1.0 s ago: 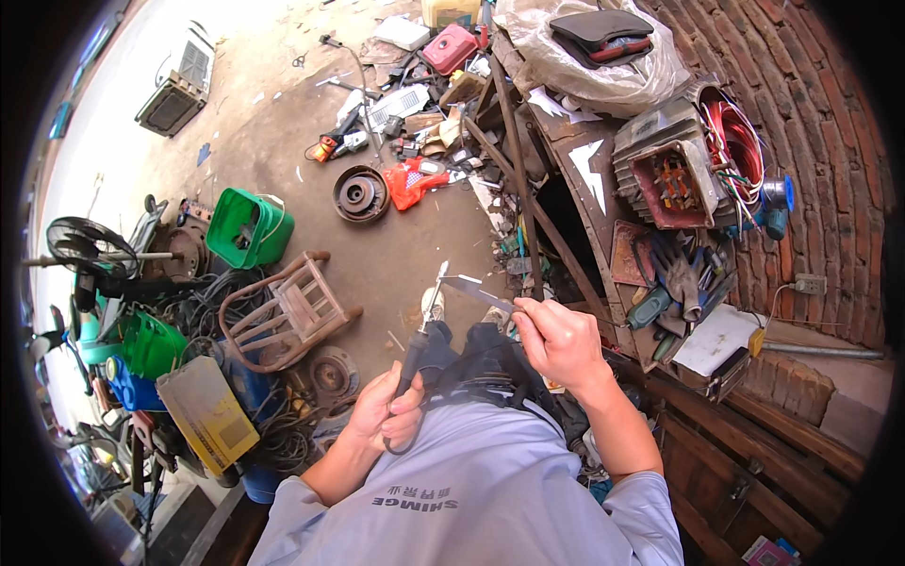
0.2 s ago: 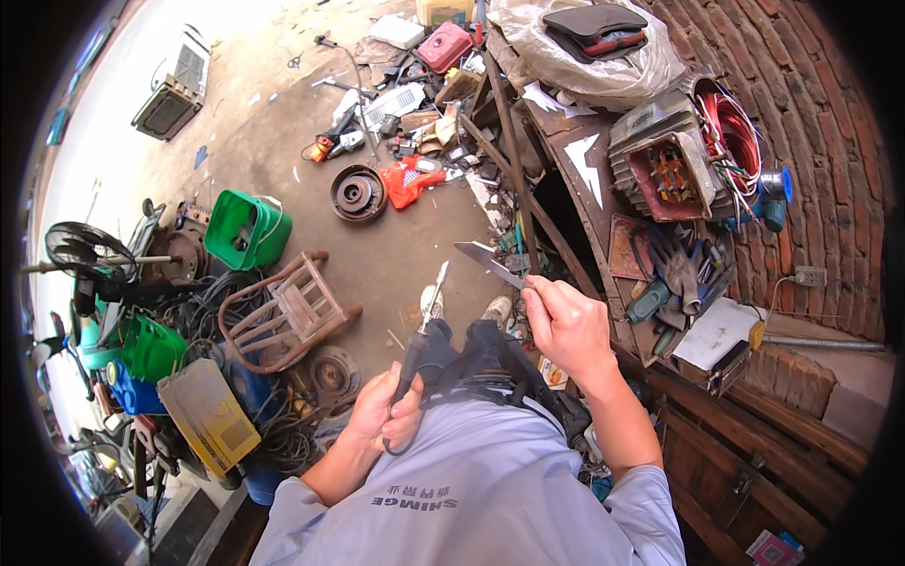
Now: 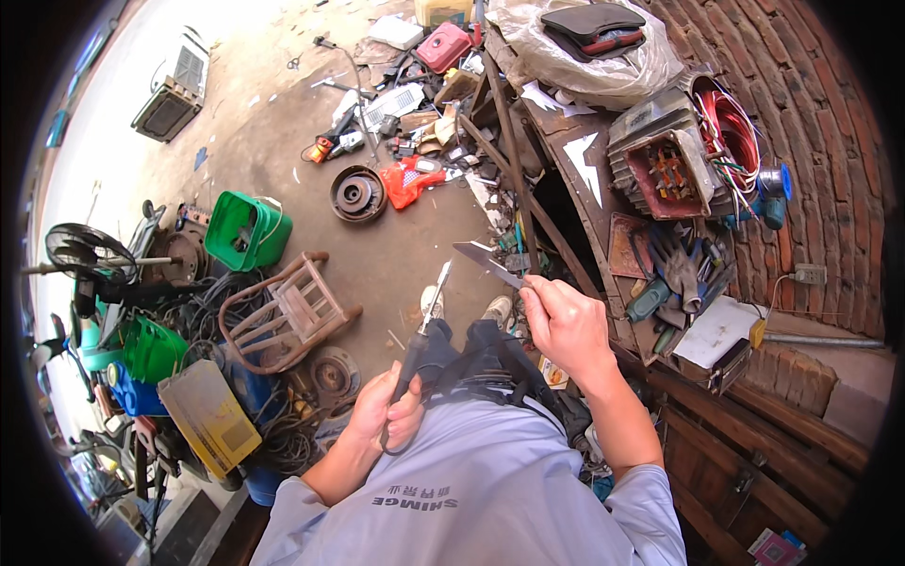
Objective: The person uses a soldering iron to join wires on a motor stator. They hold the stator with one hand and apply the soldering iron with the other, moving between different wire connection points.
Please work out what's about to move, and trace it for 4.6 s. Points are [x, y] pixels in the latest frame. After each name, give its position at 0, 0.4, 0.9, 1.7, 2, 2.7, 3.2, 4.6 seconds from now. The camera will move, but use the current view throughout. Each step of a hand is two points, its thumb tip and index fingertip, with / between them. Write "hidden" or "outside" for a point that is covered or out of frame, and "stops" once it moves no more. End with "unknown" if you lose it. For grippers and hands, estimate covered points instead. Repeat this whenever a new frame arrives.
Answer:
black-handled soldering iron: [419, 340] [414, 339] [414, 343] [416, 346] [417, 345] [422, 345] [428, 348] [432, 354]
flat metal scraper blade: [491, 263] [478, 291] [478, 297] [480, 305] [486, 295] [488, 290] [506, 281] [512, 293]
left hand: [387, 362]/[413, 385] [390, 364]/[406, 385] [398, 375]/[407, 387] [390, 368]/[414, 387] [388, 369]/[415, 387] [389, 370]/[414, 382] [398, 376]/[410, 379] [411, 390]/[410, 374]
right hand: [525, 298]/[527, 285] [517, 309]/[519, 295] [519, 313]/[520, 301] [519, 326]/[522, 312] [520, 319]/[522, 305] [524, 316]/[526, 301] [532, 315]/[532, 305] [553, 323]/[553, 306]

